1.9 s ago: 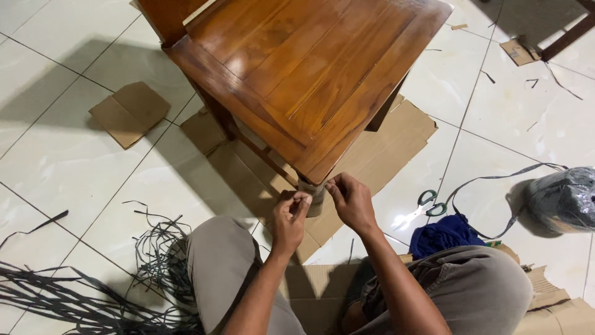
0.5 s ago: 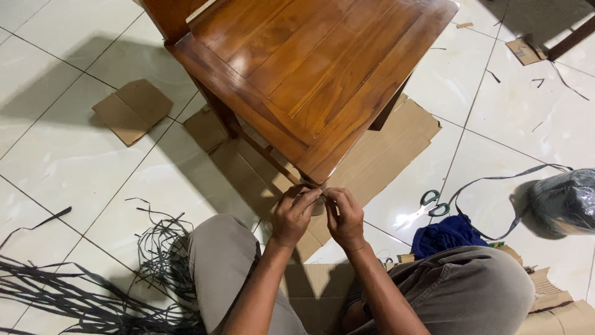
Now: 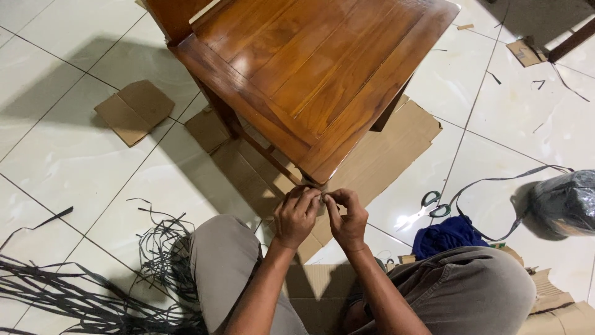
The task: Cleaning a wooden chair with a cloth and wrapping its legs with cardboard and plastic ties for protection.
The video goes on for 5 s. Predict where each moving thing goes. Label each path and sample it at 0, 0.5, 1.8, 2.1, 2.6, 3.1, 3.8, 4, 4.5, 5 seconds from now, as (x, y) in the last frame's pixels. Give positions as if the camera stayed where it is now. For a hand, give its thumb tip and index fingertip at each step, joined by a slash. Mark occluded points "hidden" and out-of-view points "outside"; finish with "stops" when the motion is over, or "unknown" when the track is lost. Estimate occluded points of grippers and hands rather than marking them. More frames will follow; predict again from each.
left hand: (315, 193)/(318, 191) (316, 194)/(318, 192) (317, 194)/(318, 193) (313, 192)/(315, 191) (313, 191)/(314, 190) (304, 190)/(306, 189) (253, 239)/(248, 234) (242, 254)/(234, 249) (230, 256)/(226, 258) (229, 254)/(215, 246)
right hand: (328, 195)/(330, 194) (326, 198)/(325, 196) (326, 198)/(325, 194) (333, 196)/(337, 195) (334, 207)/(334, 208) (316, 216)/(319, 213) (284, 260)/(284, 257) stops

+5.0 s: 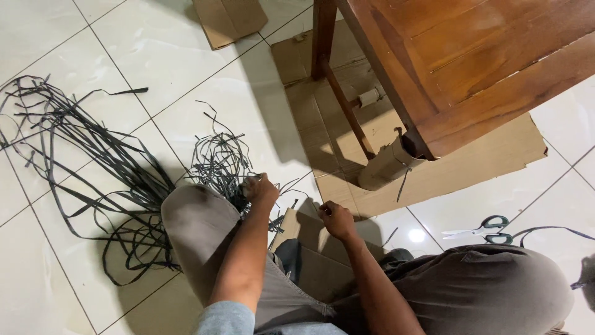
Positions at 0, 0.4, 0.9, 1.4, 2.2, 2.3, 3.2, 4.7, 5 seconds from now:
black plastic tie: (253, 179) (256, 171) (342, 183) (370, 193) (386, 185) (386, 207) (365, 177) hidden hidden
left hand: (273, 187)/(263, 175) (274, 179)/(268, 174) (336, 196)/(343, 188) (352, 207)/(354, 208) (389, 179)/(384, 154) (390, 178)/(385, 154) (362, 183)/(367, 180) (377, 149)/(380, 149) (373, 147)/(371, 148)
right hand: (322, 214)/(320, 210) (321, 214)/(321, 210) (350, 182)/(342, 181) (381, 193)/(376, 192) (391, 181)/(394, 169) (405, 179)/(398, 173) (368, 172)/(391, 157) (370, 184)/(383, 162) (368, 183)/(383, 161)

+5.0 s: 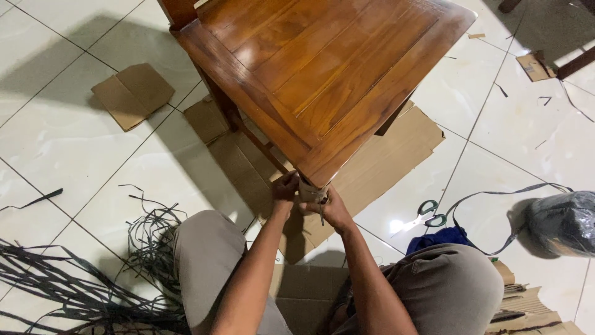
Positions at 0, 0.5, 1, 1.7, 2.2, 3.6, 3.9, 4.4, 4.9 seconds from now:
black plastic tie: hidden (297, 199) (303, 203) (313, 211) (315, 213) (316, 208) stops
left hand: (300, 174)/(300, 174) (290, 198)/(288, 196) (298, 197)/(291, 194) (311, 201)/(311, 203) (315, 209)/(315, 208) (309, 210)/(311, 208) (311, 203)/(311, 203) (313, 198)/(313, 203) (314, 205)/(314, 199)
right hand: (304, 209)/(312, 183) (304, 201)/(321, 186) (309, 203)/(324, 187) (320, 211)/(317, 216) (316, 216)/(315, 219) (315, 209)/(317, 209) stops

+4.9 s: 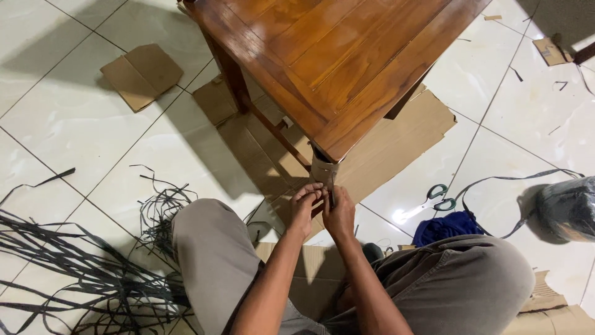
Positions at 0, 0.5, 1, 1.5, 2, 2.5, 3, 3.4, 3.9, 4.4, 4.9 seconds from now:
left hand: (321, 191)/(321, 186) (315, 191)/(316, 190) (307, 184)/(308, 180) (313, 195)/(317, 193) (319, 198)/(320, 199) (317, 190)/(317, 191) (322, 187)/(324, 187) (322, 187)/(321, 195) (323, 184)/(322, 189) stops

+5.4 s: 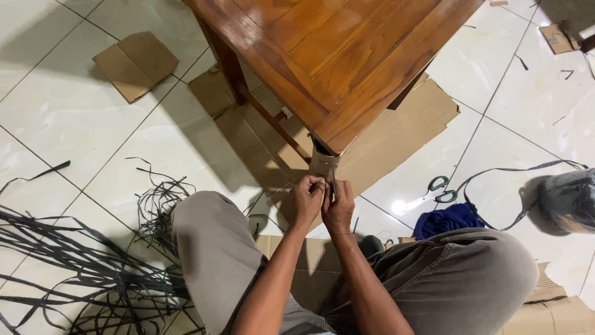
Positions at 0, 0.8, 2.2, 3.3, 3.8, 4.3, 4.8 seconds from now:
black plastic tie: (327, 183) (325, 180) (325, 181) (362, 165) stops
left hand: (323, 181)/(324, 181) (318, 185)/(322, 180) (319, 182)/(321, 180) (309, 177)/(309, 174) (316, 180)/(312, 157) (313, 182)/(312, 154) (334, 169)/(325, 143)
right hand: (327, 185)/(326, 183) (328, 183)/(326, 181) (328, 184)/(329, 189) (341, 190)/(343, 185) (317, 186)/(334, 166) (314, 182)/(336, 166) (321, 175)/(332, 163)

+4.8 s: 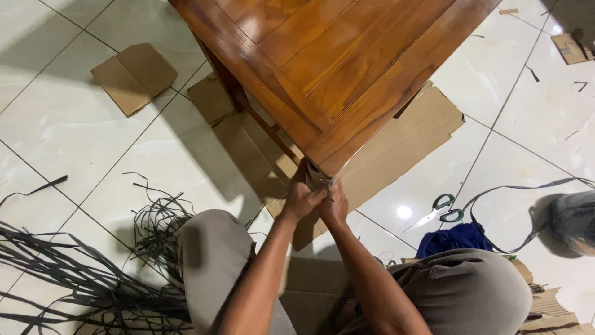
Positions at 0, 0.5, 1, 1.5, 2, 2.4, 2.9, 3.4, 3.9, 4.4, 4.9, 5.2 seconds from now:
wooden chair: (325, 61) (323, 55) (326, 55) (338, 57) (345, 55) (343, 54) (356, 57) (361, 56) (356, 60) (347, 58) (354, 59) (364, 61)
cardboard sleeve: (319, 181) (321, 172) (330, 168) (358, 170) (357, 167) (359, 163) (358, 163) (358, 165) (353, 169) (357, 164) (357, 168) (361, 169)
left hand: (335, 187)/(327, 160) (343, 173)/(327, 156) (350, 169)/(338, 155) (379, 168)/(364, 163) (371, 179)/(352, 140) (306, 186)/(299, 180) (282, 200)/(279, 193) (284, 204)/(282, 197) (347, 188)/(335, 153) (359, 174)/(346, 155) (299, 179)/(295, 172) (259, 195)/(259, 191)
right hand: (324, 189)/(334, 176) (310, 184)/(322, 177) (328, 179)/(339, 171) (347, 178)/(353, 174) (349, 180)/(359, 176) (337, 174)/(358, 172) (341, 180)/(354, 175) (338, 179)/(346, 168) (339, 190)/(341, 176) (340, 188)/(343, 179) (334, 188)/(340, 180) (329, 196)/(356, 187)

